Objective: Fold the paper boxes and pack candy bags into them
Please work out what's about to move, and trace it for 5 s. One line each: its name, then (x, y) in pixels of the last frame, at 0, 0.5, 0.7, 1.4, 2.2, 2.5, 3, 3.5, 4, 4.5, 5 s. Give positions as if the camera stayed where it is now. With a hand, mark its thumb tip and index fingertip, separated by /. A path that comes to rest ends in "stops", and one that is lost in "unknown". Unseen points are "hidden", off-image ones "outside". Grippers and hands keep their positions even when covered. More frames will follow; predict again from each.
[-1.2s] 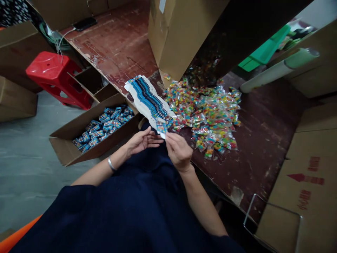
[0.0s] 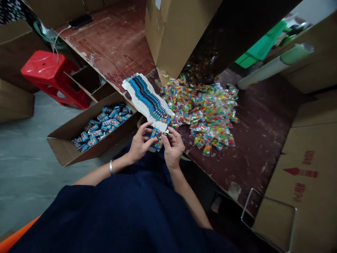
small blue printed paper box: (157, 137) (156, 145) (156, 145) (155, 146) (151, 156) (157, 142) (157, 138) (161, 139) (163, 141) (162, 144) (161, 141)
clear bag of colorful candy: hidden hidden hidden hidden (183, 122) (177, 124) (175, 124) (175, 141) hidden hidden hidden
left hand: (159, 140)/(154, 127) (159, 144)/(156, 136) (157, 144)/(153, 134) (158, 144)/(159, 133) (145, 155)/(148, 151) (153, 146)/(155, 141) (154, 142)/(154, 137) (156, 142)/(159, 137) (162, 146)/(163, 134) (166, 146)/(164, 138) (163, 141)/(158, 128)
right hand: (162, 135)/(165, 130) (161, 136)/(162, 136) (159, 135)/(162, 136) (160, 136)/(161, 138) (181, 120)/(184, 120) (177, 125)/(181, 123) (179, 126)/(180, 128) (177, 137)/(177, 139) (174, 134)/(170, 128) (165, 137)/(166, 139) (165, 134)/(169, 128)

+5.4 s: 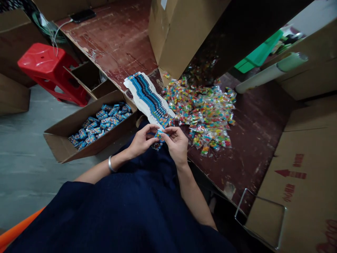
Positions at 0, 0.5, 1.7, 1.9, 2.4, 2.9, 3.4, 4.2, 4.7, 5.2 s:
small blue printed paper box: hidden hidden (156, 131) (156, 140) (158, 137) (159, 140) (157, 143) (155, 145) (148, 149) (157, 140)
clear bag of colorful candy: hidden hidden hidden hidden hidden hidden hidden hidden (176, 122) (166, 140)
left hand: (161, 140)/(159, 130) (160, 140)/(160, 130) (157, 128)/(163, 129) (158, 142)/(163, 138) (162, 136)/(158, 136) (159, 141)/(160, 132) (159, 141)/(155, 131) (158, 142)/(157, 135) (143, 151)/(148, 146) (152, 142)/(157, 138)
right hand: (162, 132)/(164, 132) (161, 133)/(162, 136) (157, 146)/(159, 134) (157, 141)/(161, 131) (161, 136)/(162, 135) (164, 136)/(164, 131) (162, 133)/(165, 135) (162, 138)/(162, 135) (175, 125)/(174, 127) (170, 137)/(171, 141)

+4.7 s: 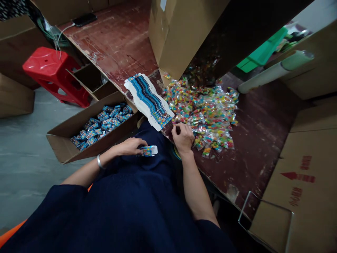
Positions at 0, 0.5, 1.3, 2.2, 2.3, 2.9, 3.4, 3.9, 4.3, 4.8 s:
small blue printed paper box: (148, 150) (157, 141) (161, 139) (159, 140) (158, 140) (106, 122) hidden hidden hidden hidden
small blue printed paper box: hidden hidden hidden hidden hidden (164, 120) (157, 131) (155, 141) (157, 138) (157, 146)
clear bag of colorful candy: (176, 123) (165, 141) hidden hidden hidden hidden hidden hidden hidden hidden
left hand: (142, 152)/(147, 147) (152, 143)/(157, 138) (163, 143)/(162, 132) (159, 144)/(161, 129) (159, 143)/(161, 130) (113, 124)/(114, 118) (157, 125)/(161, 130) (158, 146)/(160, 143) (160, 136)/(157, 133) (159, 145)/(160, 136)
right hand: (175, 126)/(174, 127) (169, 137)/(171, 142) (166, 137)/(169, 132) (163, 130)/(166, 135) (164, 130)/(164, 137) (159, 130)/(158, 127) (156, 148)/(153, 144) (158, 141)/(165, 141) (162, 135)/(164, 136) (164, 136)/(163, 138)

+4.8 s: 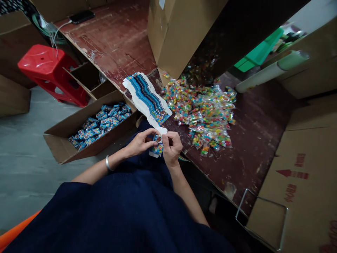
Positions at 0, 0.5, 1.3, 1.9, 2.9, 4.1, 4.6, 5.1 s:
small blue printed paper box: (157, 145) (155, 142) (155, 146) (150, 151) (160, 133) (156, 139) (105, 122) hidden
small blue printed paper box: hidden hidden hidden hidden hidden hidden (162, 118) (156, 126)
left hand: (159, 144)/(159, 136) (159, 141)/(151, 133) (158, 142)/(158, 134) (145, 151)/(148, 147) (162, 139)/(159, 124) (158, 141)/(158, 130) (109, 123)/(112, 118) (154, 118)/(157, 128)
right hand: (164, 135)/(163, 137) (160, 132)/(163, 134) (161, 135)/(161, 137) (192, 115)/(191, 117) (166, 132)/(167, 125) (163, 127)/(161, 134) (156, 127)/(157, 123) (158, 140)/(155, 140)

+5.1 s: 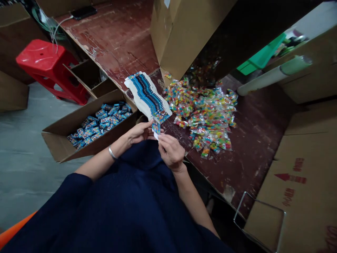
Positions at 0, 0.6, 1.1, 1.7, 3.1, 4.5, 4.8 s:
small blue printed paper box: (156, 127) (157, 138) (158, 135) (158, 142) (149, 147) (160, 142) (159, 142)
left hand: (155, 119)/(158, 129) (161, 141)/(163, 139) (161, 135)/(157, 125) (163, 140)/(158, 132) (144, 149)/(150, 142) (164, 143)/(162, 134) (163, 140)/(155, 131)
right hand: (159, 142)/(155, 141) (162, 138)/(168, 136) (165, 134)/(166, 130) (167, 133)/(170, 133) (182, 123)/(183, 122) (165, 135)/(165, 138) (164, 134)/(167, 134)

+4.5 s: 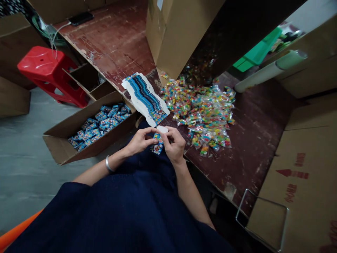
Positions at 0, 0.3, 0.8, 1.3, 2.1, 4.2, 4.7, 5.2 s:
small blue printed paper box: (158, 141) (157, 142) (156, 140) (155, 136) (111, 124) hidden hidden hidden
left hand: (161, 141)/(160, 133) (160, 139)/(153, 130) (158, 140)/(158, 129) (154, 139)/(157, 139) (108, 130)/(115, 130) (111, 140)/(110, 136) unknown
right hand: (162, 134)/(163, 137) (161, 132)/(164, 133) (161, 130)/(163, 135) (160, 134)/(158, 129) (169, 143)/(173, 141) (186, 140)/(185, 143) (188, 139)/(189, 137) (189, 141)/(190, 139)

